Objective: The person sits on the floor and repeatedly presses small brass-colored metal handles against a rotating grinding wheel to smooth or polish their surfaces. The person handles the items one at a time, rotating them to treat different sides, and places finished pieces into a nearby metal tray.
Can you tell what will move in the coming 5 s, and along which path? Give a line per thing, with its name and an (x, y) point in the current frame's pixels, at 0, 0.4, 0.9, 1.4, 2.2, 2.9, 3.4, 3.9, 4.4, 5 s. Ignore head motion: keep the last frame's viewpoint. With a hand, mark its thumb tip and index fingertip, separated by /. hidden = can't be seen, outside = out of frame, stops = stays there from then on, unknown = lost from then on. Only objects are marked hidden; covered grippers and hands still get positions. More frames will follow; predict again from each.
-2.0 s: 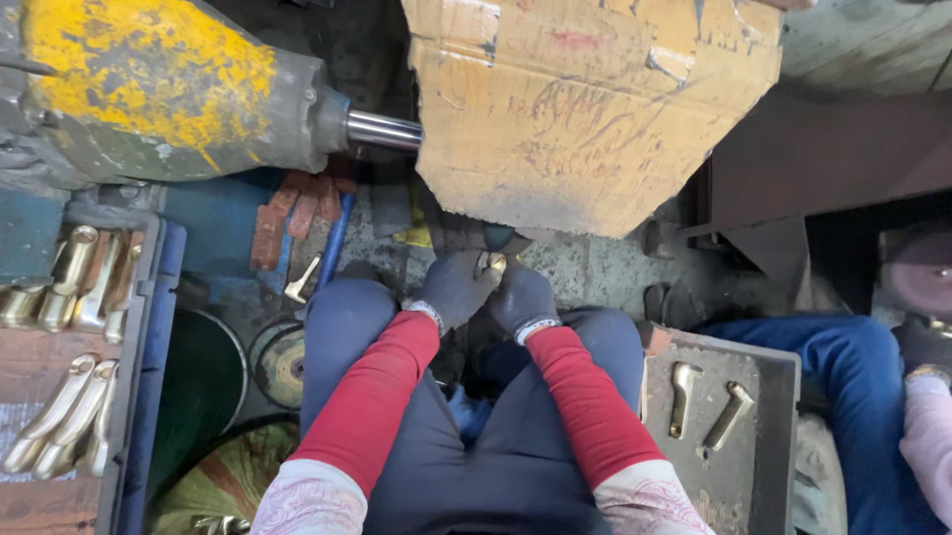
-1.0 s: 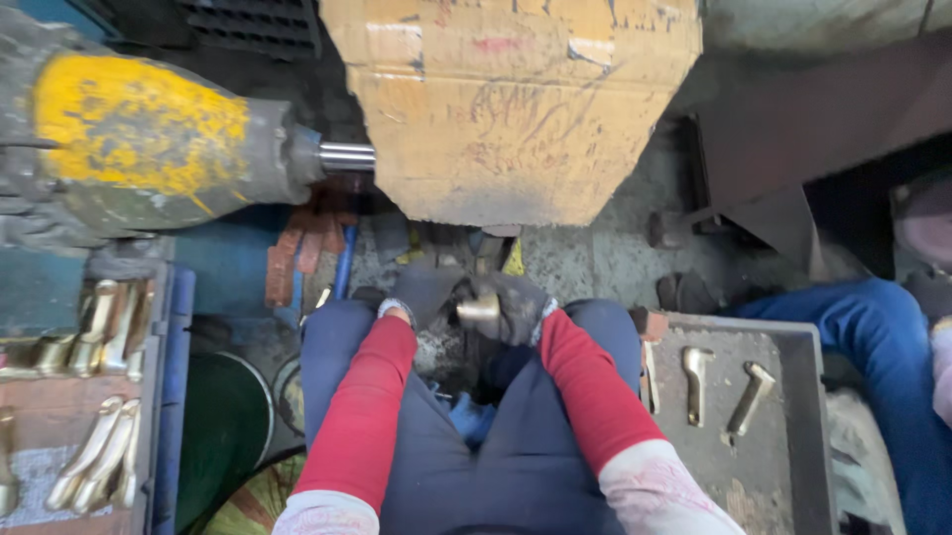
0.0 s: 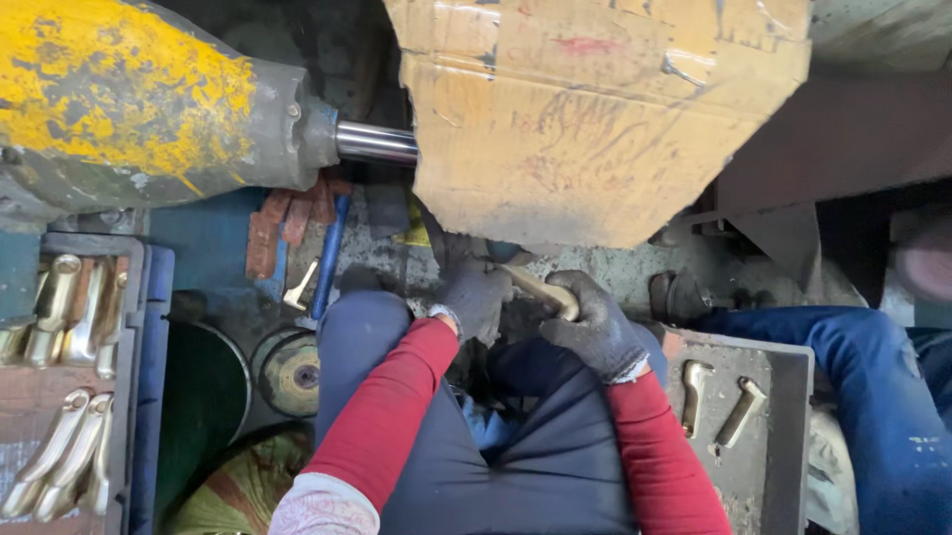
brass lever handle: (541, 288) (538, 288) (527, 285) (502, 264) (470, 285) (455, 279) (454, 283) (479, 263) (511, 403) (508, 342)
left hand: (506, 275)/(510, 284) (499, 272)/(500, 273) (491, 274)/(488, 276) (468, 295)/(473, 279) (477, 322)/(471, 301) (469, 296)/(463, 292) (481, 289)/(475, 284) (470, 284)/(467, 283) (474, 334)/(489, 305) (497, 384)/(484, 307)
right hand: (545, 329)/(546, 289) (542, 323)/(544, 280) (530, 311)/(533, 275) (510, 288)/(511, 278) (528, 234)/(491, 250) (459, 277)/(470, 254) (454, 294)/(467, 259) (521, 237)/(504, 248) (555, 442)/(495, 407) (521, 357)/(523, 343)

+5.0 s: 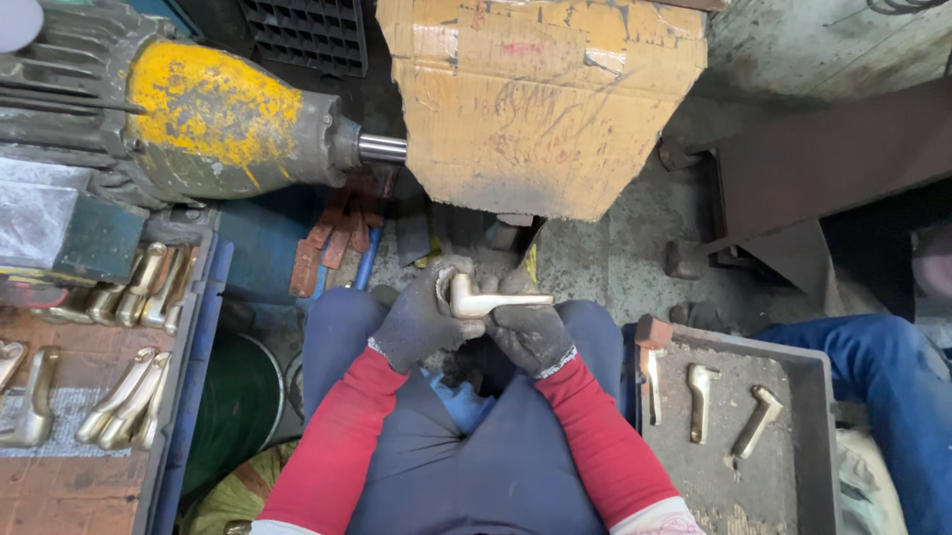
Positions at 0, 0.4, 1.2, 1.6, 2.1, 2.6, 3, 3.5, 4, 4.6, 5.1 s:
brass lever handle: (491, 302) (490, 293) (459, 271) (455, 278) (463, 283) (474, 279) (485, 272) (501, 303) (499, 294) (487, 299) (489, 309)
left hand: (479, 331)/(472, 272) (480, 321)/(469, 265) (479, 273)/(453, 250) (482, 272)/(457, 255) (489, 284)/(460, 262) (497, 277)/(468, 257) (506, 277)/(483, 267) (491, 344)/(489, 319) (491, 315)/(490, 302) (484, 293)/(482, 278) (486, 295)/(484, 280)
right hand: (504, 318)/(505, 305) (498, 301)/(501, 288) (476, 289)/(475, 277) (476, 280)/(470, 280) (486, 284)/(483, 284) (483, 297)/(488, 286) (492, 286)/(497, 278) (472, 326)/(488, 265) (473, 313)/(482, 278) (473, 300)/(468, 291) (472, 315)/(471, 311)

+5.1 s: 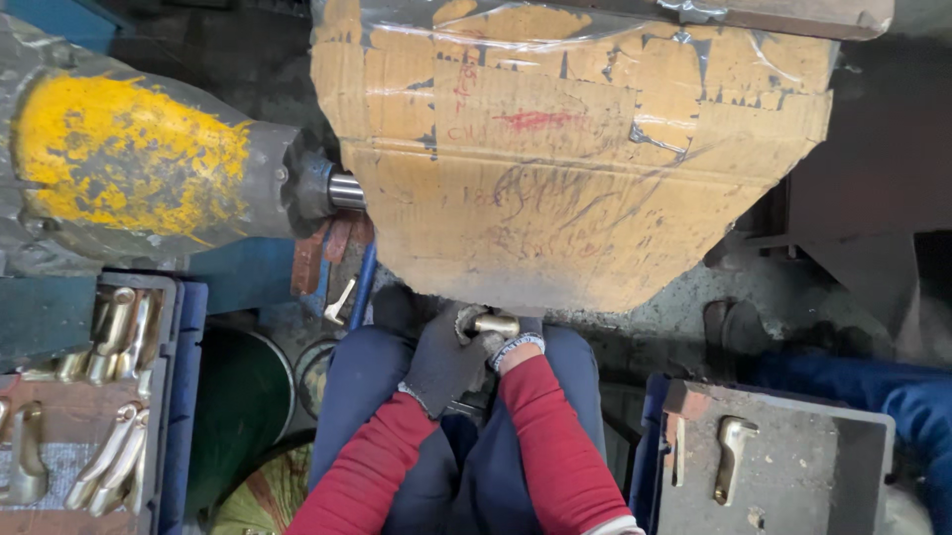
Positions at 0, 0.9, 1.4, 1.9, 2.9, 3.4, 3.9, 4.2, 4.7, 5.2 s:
brass lever handle: (497, 322) (493, 298) (510, 386) (450, 465) (493, 343) (510, 292) (489, 380) (473, 443) (476, 414) (505, 413)
reddish-brown polishing compound block: (687, 400) (687, 400) (687, 400) (687, 400) (537, 349) (619, 369) (706, 390) (701, 380) (701, 403) (701, 403)
left hand: (490, 340)/(489, 319) (494, 320)/(488, 310) (469, 469)/(482, 395) (444, 512)/(453, 436) (495, 363)/(495, 317) (497, 314)/(497, 296) (495, 405)/(513, 360) (463, 475)/(503, 406) (462, 445)/(484, 360) (476, 468)/(495, 404)
right hand: (478, 309)/(478, 302) (492, 266)/(485, 259) (564, 339)/(567, 332) (542, 482)/(551, 454) (535, 370)/(539, 323) (490, 326)/(497, 307) (681, 386)/(747, 371) (684, 380)/(728, 377) (612, 431)/(660, 405) (510, 445)/(494, 405)

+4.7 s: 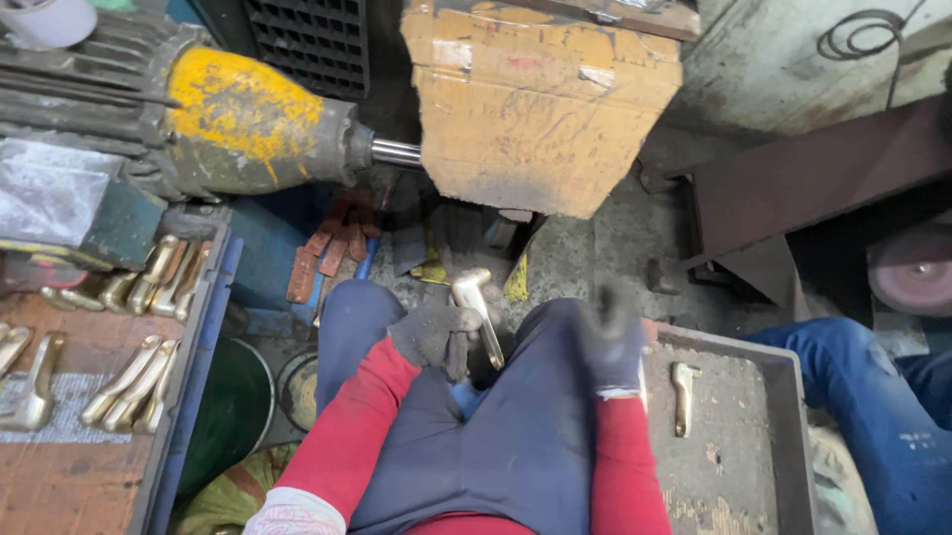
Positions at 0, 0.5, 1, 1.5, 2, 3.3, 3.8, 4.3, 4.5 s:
brass lever handle: (479, 309) (500, 305) (511, 300) (498, 312) (498, 278) (506, 292) (503, 284) (494, 285) (502, 281)
left hand: (471, 320)/(484, 278) (482, 331)/(494, 295) (476, 302)/(500, 289) (483, 306)/(496, 288) (488, 285)/(491, 276) (498, 287)/(490, 291) (495, 275)/(503, 280) (486, 279)/(492, 278) (490, 279)/(488, 282)
right hand: (575, 304)/(603, 282) (505, 327)/(492, 303) (520, 333)/(496, 302) (495, 327)/(504, 314) (502, 277)/(510, 275) (506, 296)/(512, 296) (503, 298)/(506, 292) (485, 302)/(497, 297) (486, 301)/(496, 286)

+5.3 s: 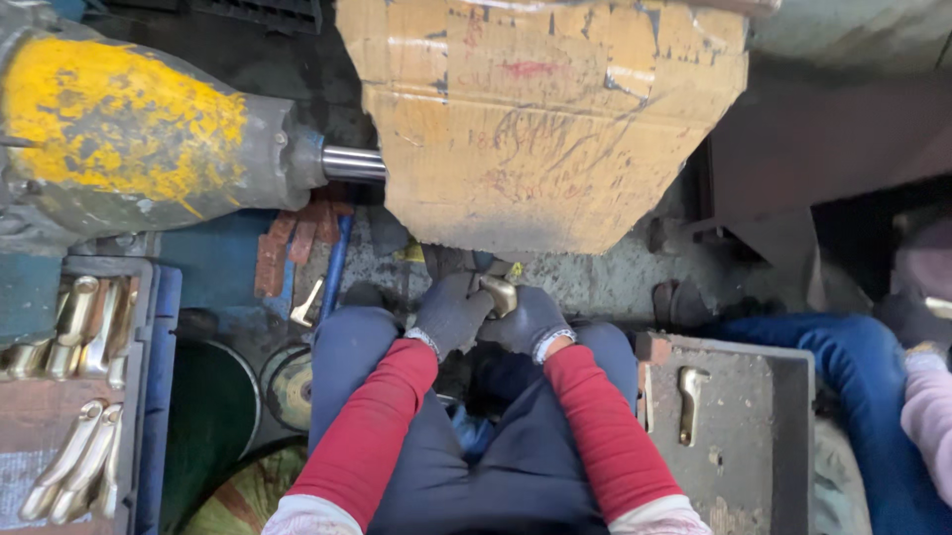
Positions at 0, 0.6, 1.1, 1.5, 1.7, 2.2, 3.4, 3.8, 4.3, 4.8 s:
brass lever handle: (501, 296) (490, 296) (494, 302) (493, 301) (500, 311) (487, 308) (491, 318) (486, 319) (468, 300) (480, 346)
left hand: (484, 296)/(484, 296) (476, 294)/(483, 293) (477, 292)/(482, 290) (478, 296)/(486, 297) (485, 301)/(490, 308) (478, 298)/(479, 293) (480, 307)/(483, 307) (477, 306)/(480, 303) (461, 282)/(468, 272) (458, 357)/(471, 325)
right hand: (480, 329)/(481, 278) (471, 334)/(471, 291) (466, 334)/(465, 292) (466, 336)/(467, 287) (468, 345)/(464, 307) (458, 338)/(451, 296) (460, 373)/(457, 364) (466, 352)/(458, 341) (443, 349)/(435, 327) (452, 378)/(461, 343)

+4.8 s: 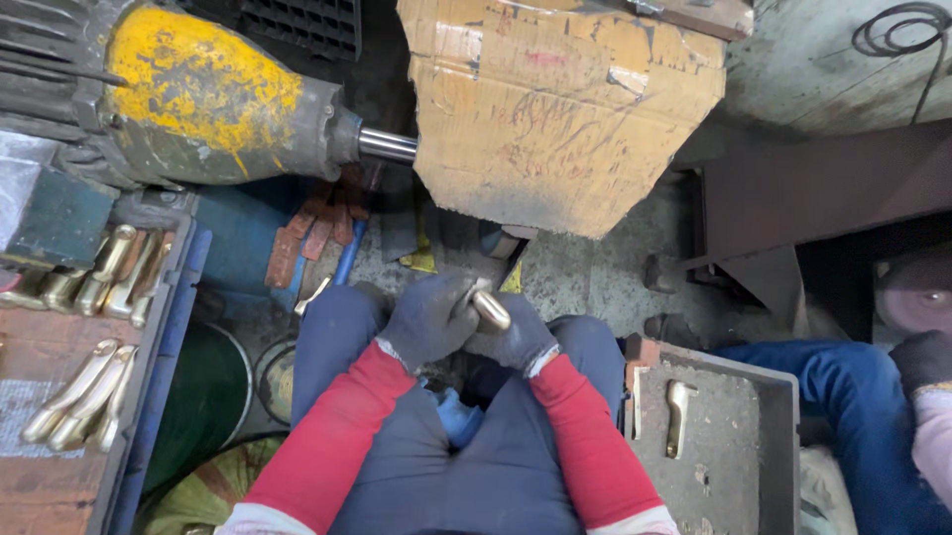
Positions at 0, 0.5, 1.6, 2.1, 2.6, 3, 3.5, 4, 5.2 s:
brass lever handle: (489, 309) (500, 301) (496, 289) (503, 281) (500, 273) (488, 307) (495, 289) (513, 279) (491, 295)
left hand: (471, 307)/(485, 280) (479, 301)/(494, 272) (482, 295)/(484, 271) (506, 294)/(502, 283) (507, 278)/(510, 276) (490, 333)/(493, 279) (498, 317)/(499, 288) (513, 290)/(516, 284) (501, 281)/(482, 277)
right hand: (460, 344)/(470, 314) (469, 327)/(476, 305) (490, 308)/(501, 290) (517, 292)/(520, 283) (500, 295)/(503, 281) (503, 322)/(504, 304) (511, 306)/(504, 281) (508, 292)/(502, 274) (482, 300)/(476, 298)

